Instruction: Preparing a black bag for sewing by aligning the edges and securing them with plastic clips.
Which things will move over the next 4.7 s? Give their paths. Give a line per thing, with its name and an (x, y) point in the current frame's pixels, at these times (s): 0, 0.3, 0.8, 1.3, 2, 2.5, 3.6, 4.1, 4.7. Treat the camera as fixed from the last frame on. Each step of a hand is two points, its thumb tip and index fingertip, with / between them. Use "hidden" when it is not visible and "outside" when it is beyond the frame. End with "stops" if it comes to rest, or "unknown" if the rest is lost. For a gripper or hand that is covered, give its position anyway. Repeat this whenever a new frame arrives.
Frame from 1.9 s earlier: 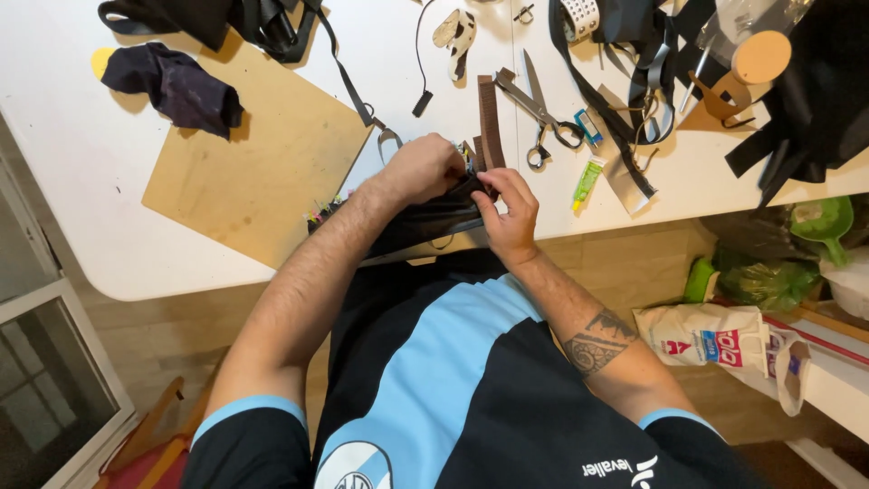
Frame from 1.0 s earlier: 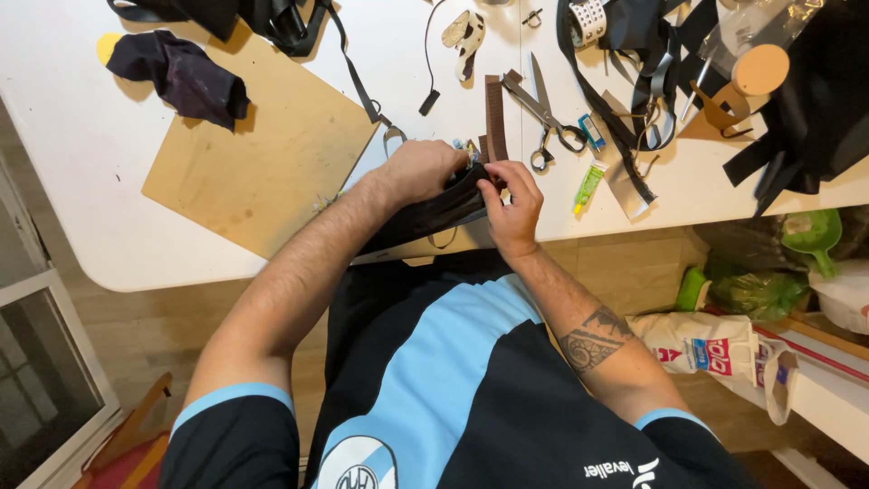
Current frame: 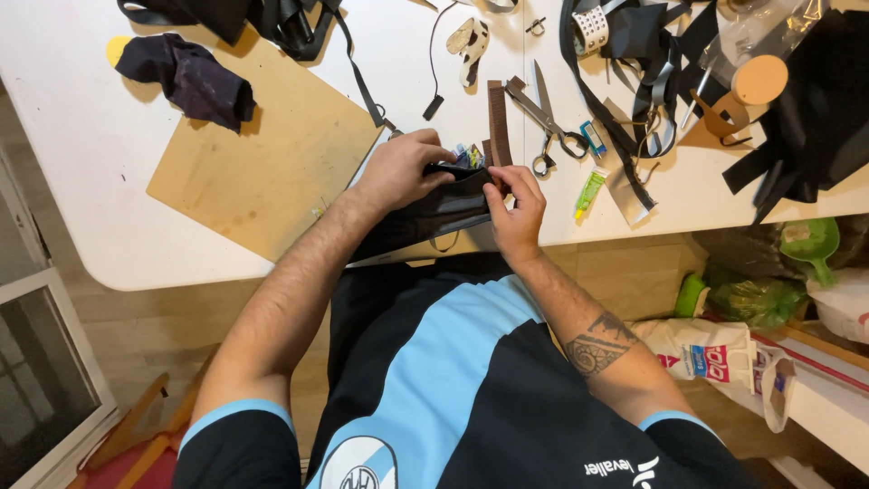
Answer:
black fabric bag: (428, 213) (431, 217) (433, 216) (425, 212) (406, 223) (406, 219) (397, 220) (401, 221) (403, 225)
left hand: (447, 175)/(451, 162) (464, 167)/(457, 172) (466, 179)/(468, 170) (408, 206)/(401, 187) (331, 222)/(332, 216) (312, 213)/(315, 208) (473, 197)/(463, 185) (471, 190)/(472, 184) (473, 192)/(475, 190)
right hand: (486, 180)/(489, 170) (483, 173)/(491, 172) (478, 174)/(475, 152) (476, 170)/(471, 163) (485, 178)/(483, 173) (491, 175)/(491, 172) (493, 186)/(483, 173) stops

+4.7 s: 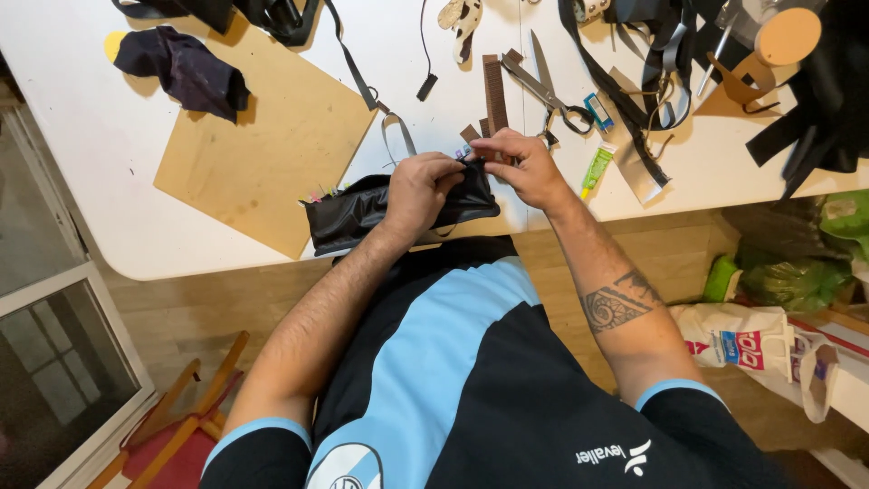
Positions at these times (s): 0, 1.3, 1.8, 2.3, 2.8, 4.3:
black fabric bag: (391, 208) (393, 208) (390, 204) (383, 197) (372, 206) (379, 197)
right hand: (477, 166)/(471, 144) (471, 168)/(473, 160) (464, 162)/(464, 157) (501, 24)/outside (426, 20)/outside (438, 37)/(428, 30)

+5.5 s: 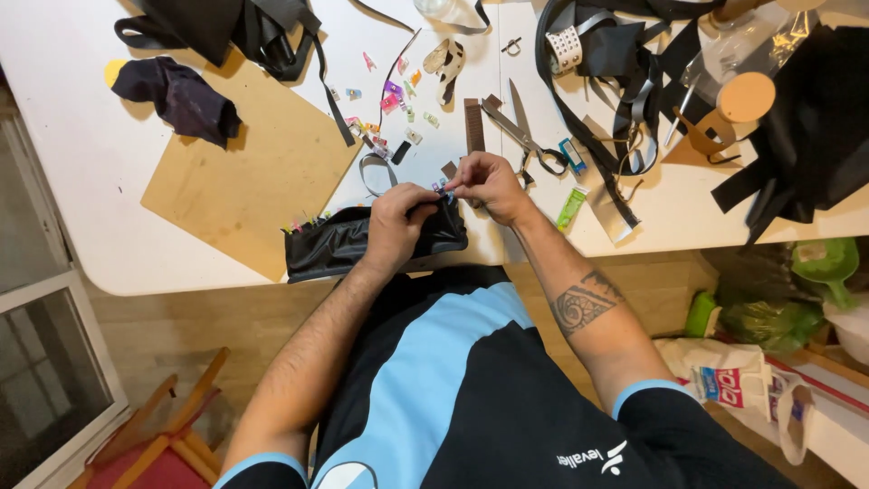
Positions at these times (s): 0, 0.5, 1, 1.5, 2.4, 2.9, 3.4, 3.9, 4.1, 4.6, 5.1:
blue plastic sewing clip: (443, 189) (455, 197) (454, 191) (461, 201) (468, 228) (465, 231) (455, 224) hidden hidden hidden hidden
left hand: (437, 204)/(440, 198) (458, 207)/(444, 200) (445, 210)/(433, 204) (427, 229)/(425, 226) (452, 247)/(456, 238) (450, 239)/(450, 238) (444, 233)/(444, 231) (391, 237)/(391, 224) (393, 237)/(392, 223) (394, 229)/(386, 229) (388, 232)/(381, 233)
right hand: (448, 193)/(466, 181) (450, 196)/(454, 179) (449, 188)/(454, 176) (456, 201)/(462, 190) (467, 226)/(479, 220) (462, 234)/(482, 226) (450, 223)/(460, 218) (433, 230)/(439, 223) (432, 229)/(437, 223) (428, 227)/(434, 221) (417, 116)/(426, 114)

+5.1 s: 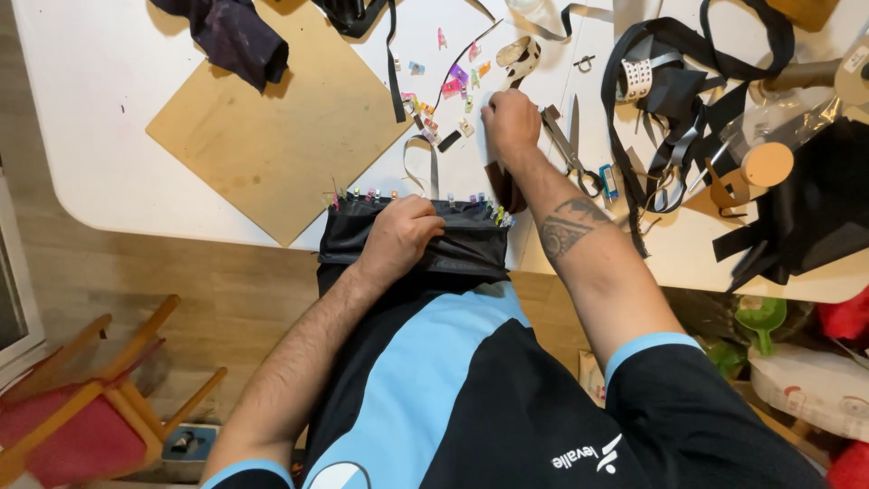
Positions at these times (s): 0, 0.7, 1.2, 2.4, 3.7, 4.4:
black fabric bag: (418, 236) (420, 242) (413, 245) (394, 247) (408, 249) (397, 251)
pale translucent sewing clip: (486, 109) (470, 232) hidden hidden hidden hidden
left hand: (447, 227)/(439, 226) (452, 227)/(441, 225) (375, 231)/(367, 210) (356, 220)/(352, 208) (357, 213)/(351, 212) (362, 225)/(356, 211)
right hand: (482, 111)/(490, 110) (478, 225)/(471, 226) (457, 233)/(457, 226) (421, 232)/(428, 222) (441, 232)/(447, 229) (399, 232)/(405, 229)

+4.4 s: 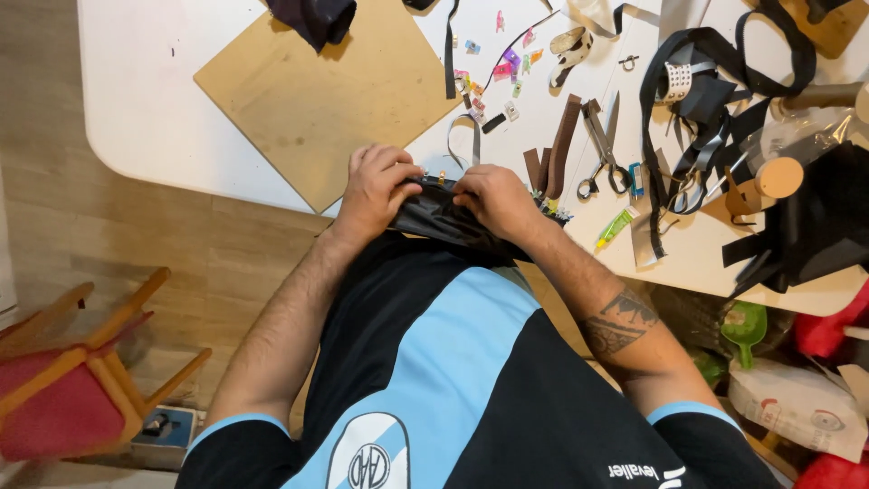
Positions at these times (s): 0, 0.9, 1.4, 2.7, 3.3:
black fabric bag: (452, 217) (471, 216) (472, 216) (461, 209) (457, 213)
pale translucent sewing clip: (512, 110) (511, 106) (464, 185) (453, 186) (453, 188)
small plastic sewing clip: hidden hidden hidden (520, 81) (442, 166)
left hand: (424, 187)/(418, 173) (436, 187)/(424, 187) (438, 184)/(426, 184) (395, 182)/(391, 167) (396, 180)/(392, 171)
right hand: (454, 199)/(460, 197) (505, 114)/(510, 111) (465, 179)/(479, 167) (519, 83)/(522, 84) (442, 175)/(449, 159)

